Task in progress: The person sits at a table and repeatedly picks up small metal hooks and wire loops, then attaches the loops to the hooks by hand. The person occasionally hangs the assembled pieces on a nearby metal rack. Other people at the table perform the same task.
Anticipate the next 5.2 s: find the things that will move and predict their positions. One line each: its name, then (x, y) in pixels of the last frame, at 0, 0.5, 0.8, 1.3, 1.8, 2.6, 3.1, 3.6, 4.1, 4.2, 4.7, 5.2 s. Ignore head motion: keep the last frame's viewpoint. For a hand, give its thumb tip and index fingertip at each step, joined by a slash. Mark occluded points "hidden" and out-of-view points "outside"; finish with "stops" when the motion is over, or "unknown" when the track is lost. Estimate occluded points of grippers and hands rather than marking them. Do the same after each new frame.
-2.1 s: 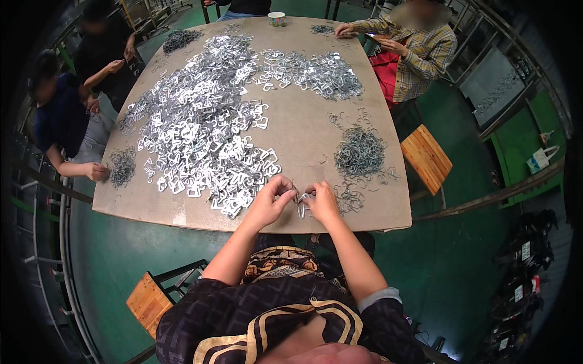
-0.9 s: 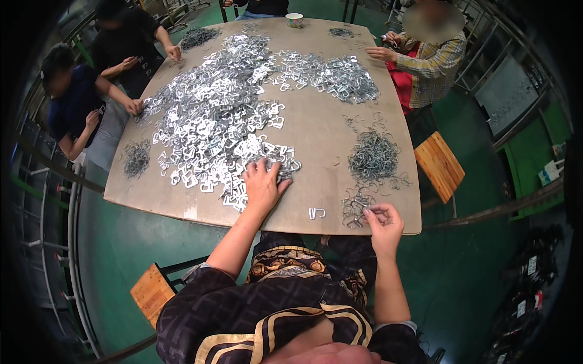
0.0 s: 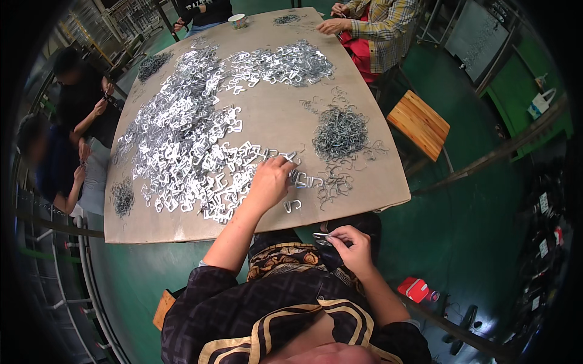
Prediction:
bunch of assembled metal hooks: (322, 238) (326, 237) (329, 236) (325, 229) (321, 230) (315, 238) (316, 238) (318, 236) (325, 229) (330, 226) (335, 228) (330, 228)
flat silver metal hook: hidden hidden hidden hidden (303, 194) hidden hidden (312, 191) (328, 217) (331, 219) (338, 222) hidden
thin gray wire loop: hidden hidden hidden (310, 188) (320, 225) hidden hidden hidden hidden hidden hidden hidden
left hand: (284, 180)/(293, 168) (296, 185)/(296, 183) (307, 188)/(306, 186) (305, 189)/(306, 187) (318, 232)/(314, 227) (312, 246)/(310, 242) (313, 247)/(310, 242) (314, 241)/(313, 237) (326, 233)/(325, 229) (325, 234)/(325, 230) (329, 179)/(331, 175) (327, 181)/(329, 178)
right hand: (329, 237)/(333, 234) (332, 238)/(337, 235) (334, 237)/(339, 233) (332, 232)/(337, 222) (324, 233)/(330, 221) (300, 200)/(299, 190) (306, 202)/(302, 196) (319, 195)/(319, 186) (336, 222)/(341, 215) (339, 224)/(343, 218) (344, 227)/(348, 222) (338, 229)/(340, 221)

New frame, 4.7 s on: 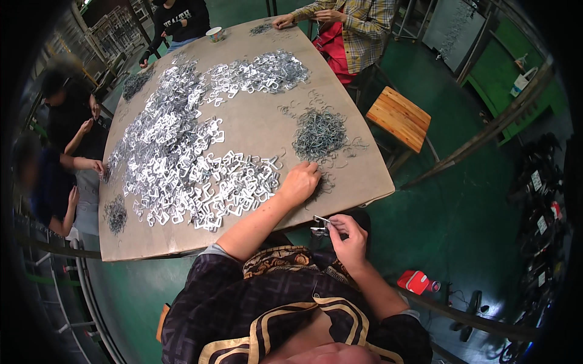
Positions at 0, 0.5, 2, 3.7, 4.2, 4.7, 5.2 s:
bunch of assembled metal hooks: (321, 226) (316, 227) (309, 229) (301, 238) (306, 227) stops
flat silver metal hook: hidden hidden hidden (291, 202) (304, 217) (311, 220) hidden
left hand: (313, 180)/(314, 176) (311, 182)/(312, 179) (297, 195)/(295, 193) (300, 246)/(297, 243) (308, 235)/(305, 230) (278, 198)/(280, 188) (303, 192)/(302, 190)
right hand: (330, 225)/(333, 219) (324, 226)/(325, 219) (317, 231)/(317, 223) (291, 209)/(287, 198) (313, 219)/(311, 211) (321, 223)/(319, 217) (319, 229)/(319, 219)

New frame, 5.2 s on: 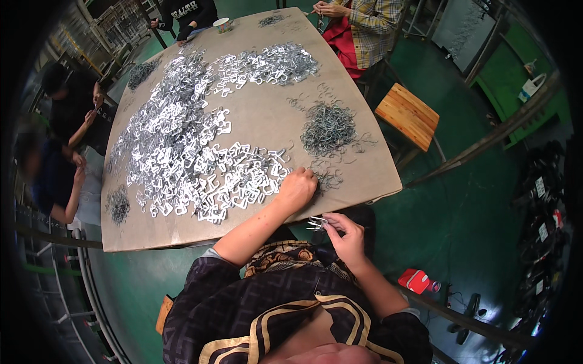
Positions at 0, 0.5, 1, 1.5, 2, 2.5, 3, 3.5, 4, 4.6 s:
flat silver metal hook: hidden hidden (292, 189) (292, 189) (312, 195) (317, 213) (325, 215) hidden hidden hidden
left hand: (310, 186)/(309, 183) (311, 217)/(310, 211) (309, 229)/(307, 224) (306, 234)/(303, 230) (310, 226)/(307, 221) (312, 227)/(312, 222) (319, 179)/(318, 177) (317, 220)/(316, 215) (313, 232)/(311, 228) (308, 236)/(307, 233)
right hand: (326, 224)/(326, 214) (324, 223)/(327, 209) (321, 225)/(324, 211) (295, 196)/(297, 184) (317, 199)/(316, 200) (325, 217)/(325, 213) (332, 220)/(330, 215) (327, 221)/(326, 216) (326, 211)/(323, 203) (294, 187)/(289, 181)

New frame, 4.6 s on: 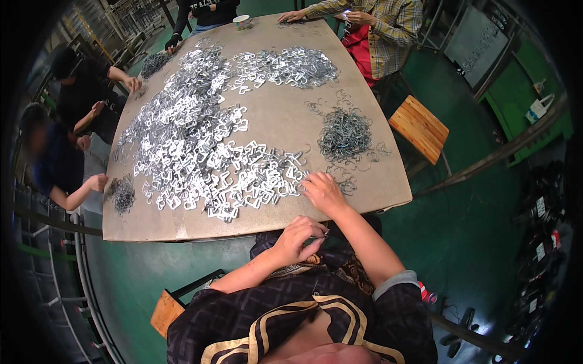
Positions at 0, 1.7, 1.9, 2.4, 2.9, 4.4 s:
bunch of assembled metal hooks: (323, 235) (336, 227) (335, 227) (335, 225) (334, 227) (327, 230)
thin gray wire loop: hidden hidden hidden (337, 212) (333, 224) hidden
left hand: (321, 240)/(320, 237) (319, 191)/(320, 188) (336, 186)/(337, 181) (333, 215)/(331, 213) (327, 231)/(328, 225) (321, 237)/(323, 231)
right hand: (307, 190)/(302, 184) (345, 232)/(345, 218) (344, 231)/(345, 215) (342, 231)/(347, 212) (338, 234)/(342, 217) (315, 192)/(314, 188)

